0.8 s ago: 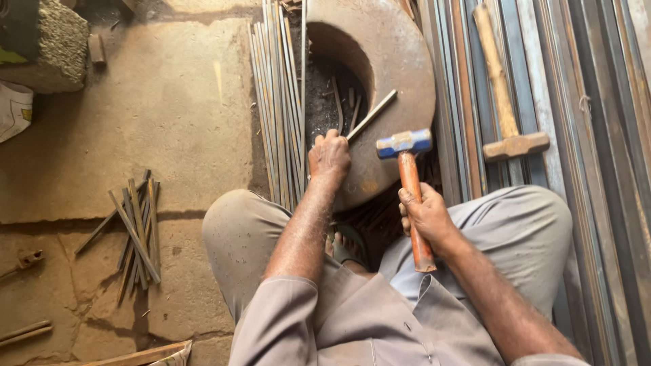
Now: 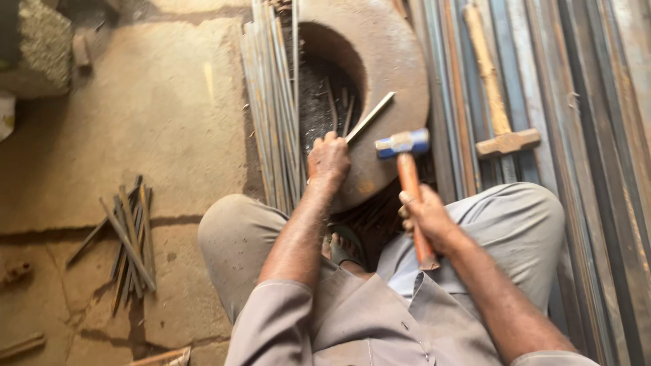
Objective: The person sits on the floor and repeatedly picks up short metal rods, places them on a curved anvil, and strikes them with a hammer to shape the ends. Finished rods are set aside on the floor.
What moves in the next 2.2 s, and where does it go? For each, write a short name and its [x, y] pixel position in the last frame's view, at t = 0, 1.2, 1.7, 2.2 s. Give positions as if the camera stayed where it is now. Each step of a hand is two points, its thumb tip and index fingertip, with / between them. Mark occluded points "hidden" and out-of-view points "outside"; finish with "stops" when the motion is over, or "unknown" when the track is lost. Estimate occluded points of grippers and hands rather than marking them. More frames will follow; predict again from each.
short metal rod: [362, 124] [401, 123] [200, 128] [129, 230]
blue-headed hammer with orange handle: [410, 181] [404, 188] [420, 173] [431, 168]
left hand: [339, 150]/[342, 149] [395, 116]/[398, 126] [222, 160]/[217, 151] [161, 257]/[150, 260]
right hand: [402, 193]/[406, 196] [396, 197]/[398, 201] [412, 187]/[417, 190] [423, 186]/[428, 189]

